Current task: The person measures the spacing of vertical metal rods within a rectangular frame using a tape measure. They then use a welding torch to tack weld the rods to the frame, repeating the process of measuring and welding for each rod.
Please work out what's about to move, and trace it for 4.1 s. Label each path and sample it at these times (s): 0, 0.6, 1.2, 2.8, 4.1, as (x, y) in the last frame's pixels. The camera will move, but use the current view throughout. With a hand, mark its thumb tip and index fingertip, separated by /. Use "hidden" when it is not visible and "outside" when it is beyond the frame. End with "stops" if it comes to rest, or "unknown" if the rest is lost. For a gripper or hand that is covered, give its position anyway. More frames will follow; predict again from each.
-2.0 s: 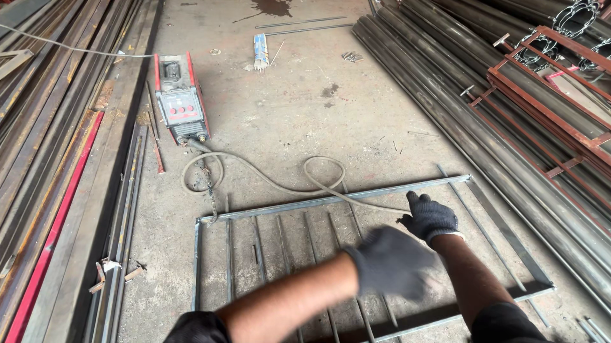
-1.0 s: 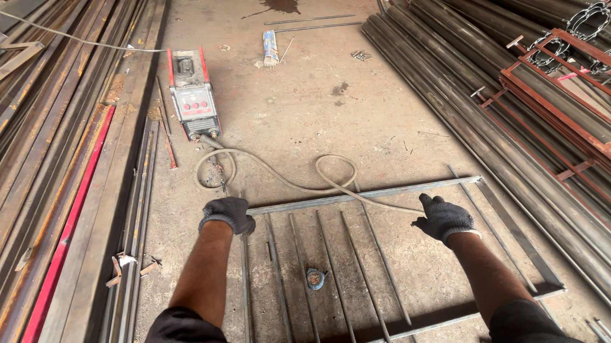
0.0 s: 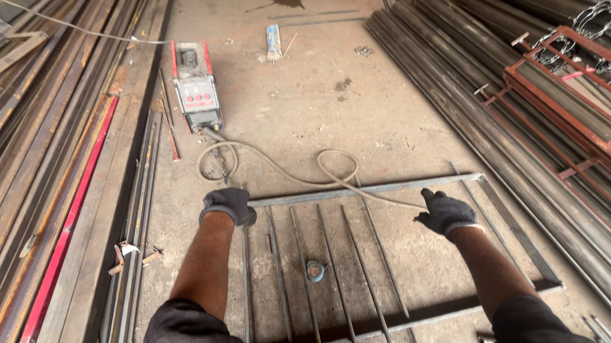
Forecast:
blue tape measure: (315, 271) (315, 271) (315, 271) hidden (356, 210)
left hand: (249, 217)/(241, 205) (244, 216)/(238, 204) (232, 211)/(225, 202) (278, 236)/(276, 209) (349, 212)/(349, 219)
right hand: (416, 217)/(425, 189) (417, 217)/(426, 189) (421, 215)/(430, 187) (323, 280)/(318, 256) (381, 236)/(391, 224)

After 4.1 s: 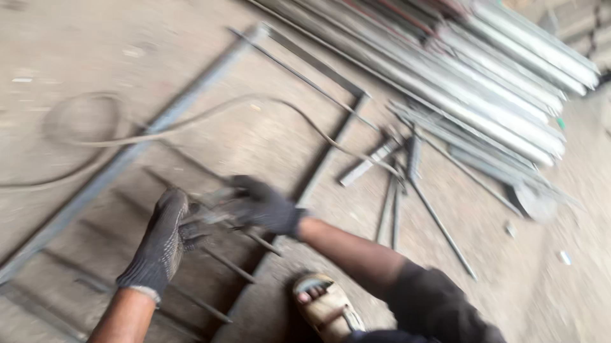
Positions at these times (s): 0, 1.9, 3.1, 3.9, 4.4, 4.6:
blue tape measure: (198, 219) (191, 150) (145, 112) hidden hidden hidden
welding electrode holder with black handle: (412, 155) (280, 59) (322, 67) stops
left hand: (183, 204)/(189, 206) (202, 160)/(180, 134) (162, 146)/(137, 138) unknown
right hand: (247, 207)/(244, 178) (288, 78)/(282, 41) (149, 159)/(97, 116) unknown

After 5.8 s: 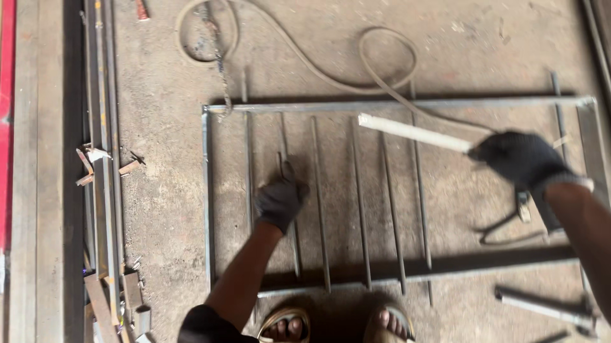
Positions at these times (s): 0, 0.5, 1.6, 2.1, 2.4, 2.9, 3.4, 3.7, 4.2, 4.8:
blue tape measure: (480, 152) (445, 155) (358, 232) (364, 220) (386, 199) (360, 124) (345, 109) (342, 112) stops
left hand: (303, 185)/(282, 165) (293, 173)/(272, 151) (304, 184)/(280, 159) (289, 186)/(273, 164) (290, 181)/(282, 171) (290, 177)/(275, 151) (291, 176)/(278, 152) stops
right hand: (476, 153)/(472, 152) (440, 163)/(438, 163) (353, 232)/(354, 228) (353, 225)/(355, 213) (376, 201)/(383, 207) (355, 127)/(366, 128) (338, 111)/(353, 114) (334, 113)/(350, 118) (330, 113)/(348, 117) (329, 113)/(348, 114)

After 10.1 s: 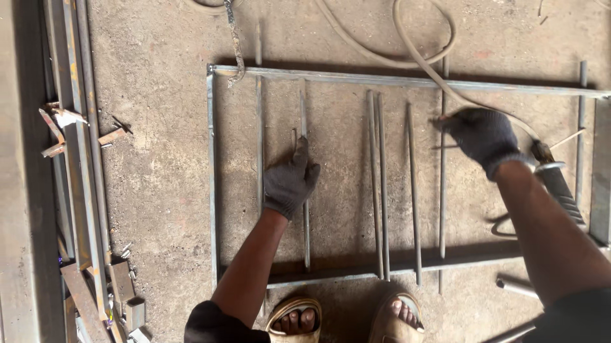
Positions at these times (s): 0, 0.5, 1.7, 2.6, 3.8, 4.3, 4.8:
blue tape measure: (447, 124) hidden hidden (432, 285) stops
welding electrode holder with black handle: (555, 183) (555, 183) (557, 165) (388, 124) (311, 61) (301, 64) (297, 64)
left hand: (314, 162)/(303, 135) (307, 160)/(297, 133) (315, 153)/(305, 140) (312, 150)/(303, 128) stops
right hand: (433, 124)/(442, 127) (454, 288)/(451, 265) (545, 156)/(562, 164) (375, 156)/(377, 116) (318, 64)/(307, 72) (301, 70)/(294, 78) (288, 84)/(290, 79)

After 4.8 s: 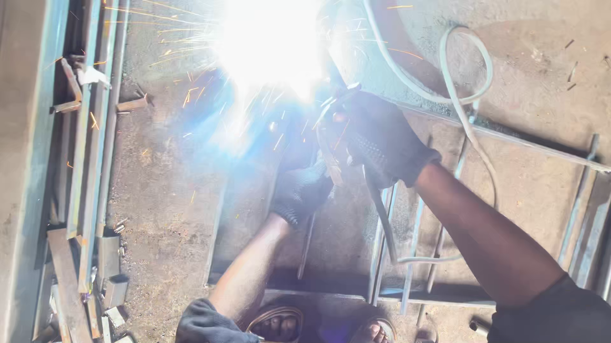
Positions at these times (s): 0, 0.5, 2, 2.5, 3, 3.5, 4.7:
welding electrode holder with black handle: (344, 95) (408, 156) (397, 169) (390, 167) (389, 162) (385, 162) (541, 232)
thin round steel rod: (318, 195) (321, 188) (318, 184) (319, 183) (318, 184) (316, 185) (320, 189)
left hand: (332, 177)/(327, 157) (331, 178)/(326, 152) (329, 178)/(323, 149) (329, 171)/(325, 143) (329, 175)/(324, 146) (330, 175)/(323, 168) (332, 179)/(328, 149)
right hand: (337, 118)/(335, 109) (396, 179)/(402, 155) (388, 197)/(398, 158) (381, 194)/(393, 165) (379, 189)/(389, 153) (380, 186)/(388, 160) (521, 252)/(531, 238)

